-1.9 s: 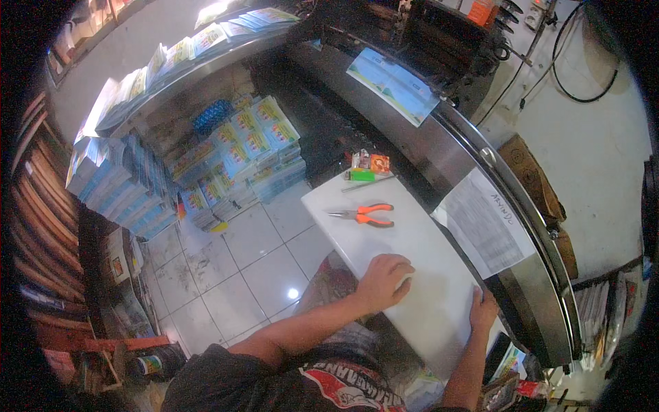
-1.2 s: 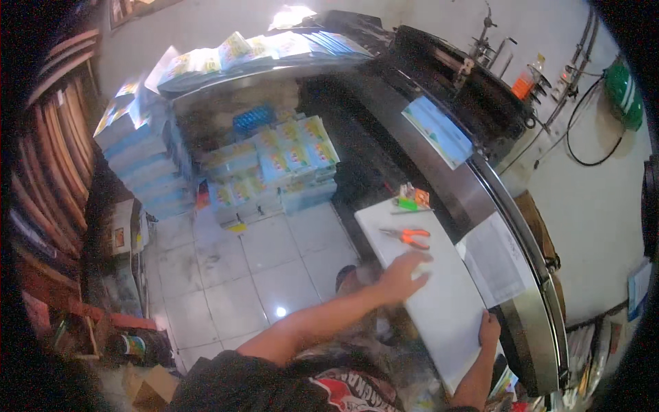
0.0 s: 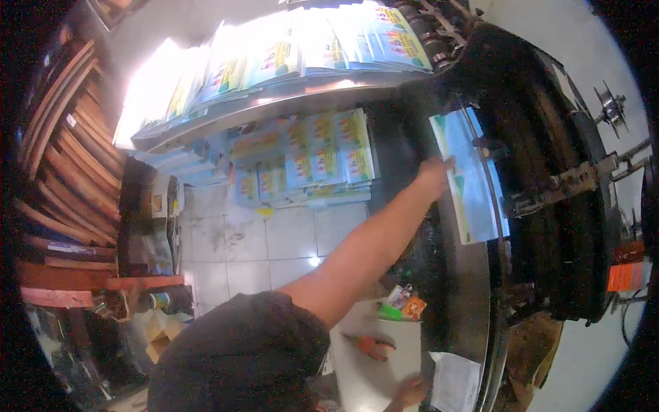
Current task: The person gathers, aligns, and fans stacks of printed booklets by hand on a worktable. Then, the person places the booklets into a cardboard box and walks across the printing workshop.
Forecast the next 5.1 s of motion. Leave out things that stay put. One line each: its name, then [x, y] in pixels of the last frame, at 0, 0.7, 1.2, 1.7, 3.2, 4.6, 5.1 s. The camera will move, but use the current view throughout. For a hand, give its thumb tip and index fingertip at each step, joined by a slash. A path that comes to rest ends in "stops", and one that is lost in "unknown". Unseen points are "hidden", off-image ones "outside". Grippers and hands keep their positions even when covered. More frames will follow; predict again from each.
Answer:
single blue booklet: [471, 175] [335, 209] [314, 163] [402, 43] [422, 55] stops
stack of blue printed booklets: hidden hidden hidden [162, 76] [178, 97] [144, 89] [142, 86]
left hand: [455, 161]/[454, 164] [313, 204]/[320, 200] [286, 159]/[301, 151] [182, 76]/[181, 75] [179, 98]/[168, 93] [137, 92]/[145, 90] [139, 93]/[150, 94]
right hand: [418, 377]/[417, 380] [427, 367]/[435, 370] [332, 230]/[357, 200] [390, 55]/[403, 47] [197, 50]/[215, 59] [195, 55]/[197, 56] [187, 43]/[191, 45]

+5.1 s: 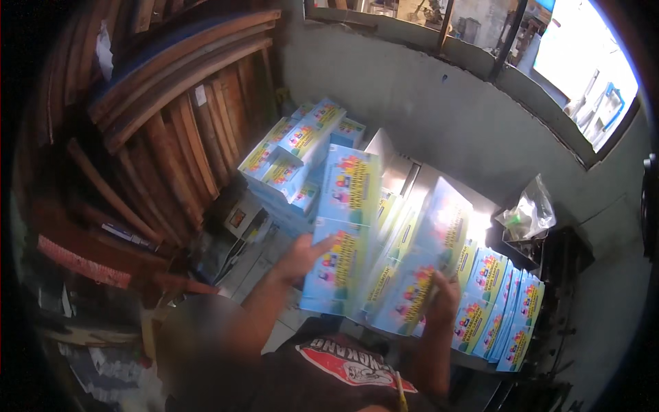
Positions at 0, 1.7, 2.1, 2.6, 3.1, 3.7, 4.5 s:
stack of blue printed booklets: [341, 229] [291, 239] [374, 246] stops
bundle of blue printed booklets: hidden [392, 264] [392, 264] [438, 280] [421, 276] [438, 273] [410, 264]
left hand: [336, 241]/[344, 242] [285, 251]/[280, 224] [373, 249]/[368, 224] [440, 280]/[438, 276] [417, 285]/[417, 271] [425, 260]/[423, 258] [381, 255]/[379, 260]
right hand: [433, 271]/[428, 257] [361, 257]/[370, 256] [413, 280]/[420, 279] [453, 302]/[461, 284] [460, 301]/[471, 284] [450, 309]/[433, 287] [430, 298]/[414, 280]

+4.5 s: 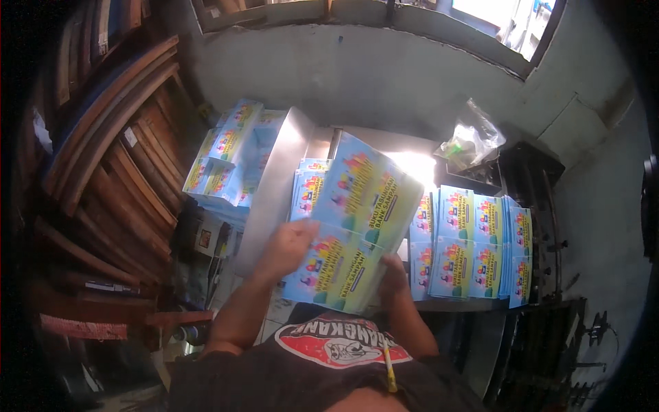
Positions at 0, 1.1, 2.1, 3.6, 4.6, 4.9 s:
bundle of blue printed booklets: [351, 227] [355, 235] [341, 230] [349, 228] [363, 243] [378, 240]
left hand: [311, 225]/[315, 231] [295, 219]/[283, 203] [306, 227]/[310, 231] [313, 217]/[311, 232] [328, 230]/[325, 222] [305, 213]/[312, 212]
right hand: [384, 255]/[366, 242] [377, 255]/[360, 240] [373, 257]/[360, 240] [383, 259]/[368, 240] [386, 260]/[372, 241] [396, 258]/[381, 237]

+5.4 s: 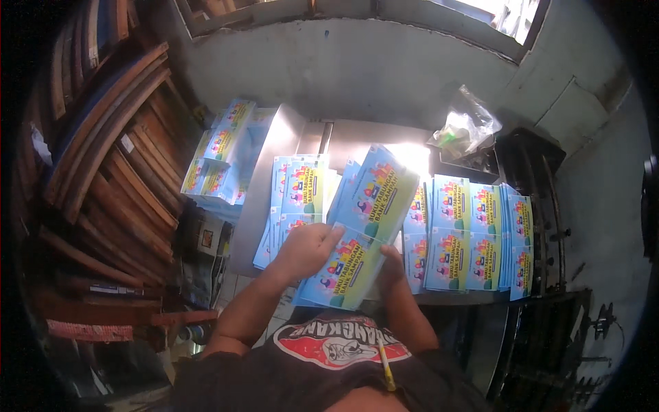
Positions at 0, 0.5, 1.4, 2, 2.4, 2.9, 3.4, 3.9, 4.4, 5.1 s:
bundle of blue printed booklets: [358, 230] [377, 226] [367, 234] [360, 231] [347, 229] [350, 221] [370, 236] [366, 240] [358, 237] [350, 235]
left hand: [340, 231]/[331, 241] [291, 206]/[298, 207] [309, 225]/[291, 198] [332, 223]/[330, 219] [305, 210]/[312, 203] [318, 212]/[316, 223] [285, 197]/[286, 200] [285, 214]/[276, 198] [339, 234]/[339, 236] [322, 224]/[328, 219]
right hand: [382, 247]/[363, 227] [389, 246]/[376, 224] [382, 247]/[371, 231] [378, 247]/[367, 231] [377, 243]/[364, 228] [379, 247]/[365, 227] [386, 250]/[370, 228] [382, 251]/[370, 230] [385, 248]/[364, 233] [369, 247]/[361, 229]

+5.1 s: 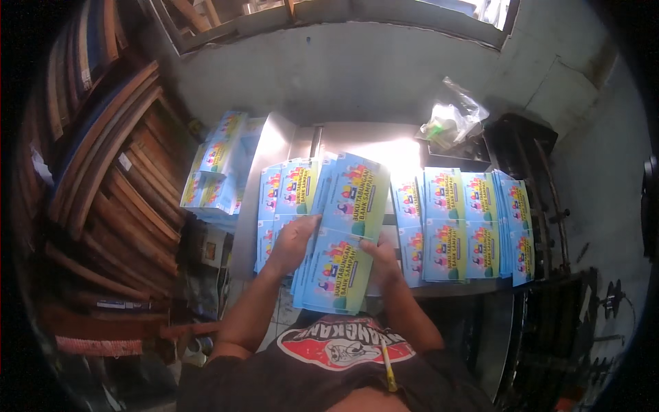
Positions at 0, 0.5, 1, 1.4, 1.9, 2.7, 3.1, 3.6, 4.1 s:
bundle of blue printed booklets: [345, 233] [362, 236] [348, 236] [352, 235] [366, 241] [350, 232] [357, 229] [375, 235] [308, 221]
left hand: [317, 224]/[323, 219] [300, 207]/[298, 203] [322, 220]/[322, 208] [335, 221]/[330, 214] [276, 192]/[271, 186] [338, 223]/[338, 223] [344, 231]/[342, 230] [257, 189]/[263, 193] [286, 209]/[272, 198]
right hand: [364, 244]/[356, 227] [377, 238]/[365, 228] [371, 235]/[360, 224] [374, 235]/[362, 223] [385, 235]/[375, 223] [374, 236]/[362, 222] [394, 232]/[356, 220] [382, 232]/[373, 220] [319, 215]/[327, 204]

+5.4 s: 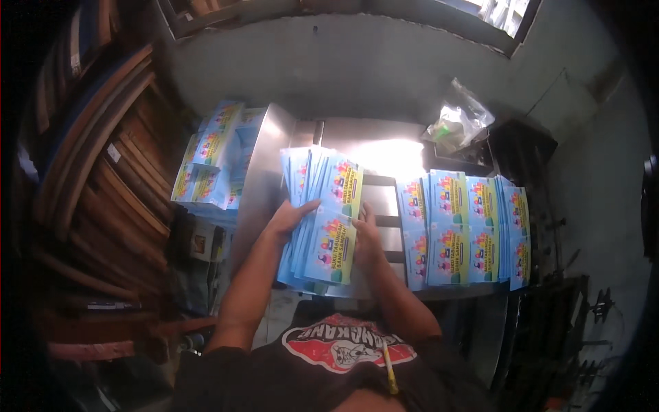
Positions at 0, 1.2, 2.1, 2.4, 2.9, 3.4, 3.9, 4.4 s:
stack of blue printed booklets: [321, 216] [341, 274] [335, 272] [332, 278] [334, 278] [332, 261] [336, 262] [330, 271]
left hand: [317, 203]/[314, 195] [307, 260]/[312, 234] [236, 244]/[271, 229] [243, 252]/[273, 240] [290, 297]/[275, 255] [289, 281]/[274, 251] [303, 258]/[287, 234] [316, 239]/[306, 234]
right hand: [350, 222]/[358, 202] [431, 269]/[405, 257] [433, 269]/[411, 240] [429, 272]/[413, 250] [397, 313]/[406, 263] [385, 286]/[397, 258] [388, 287]/[393, 273] [307, 264]/[304, 220]

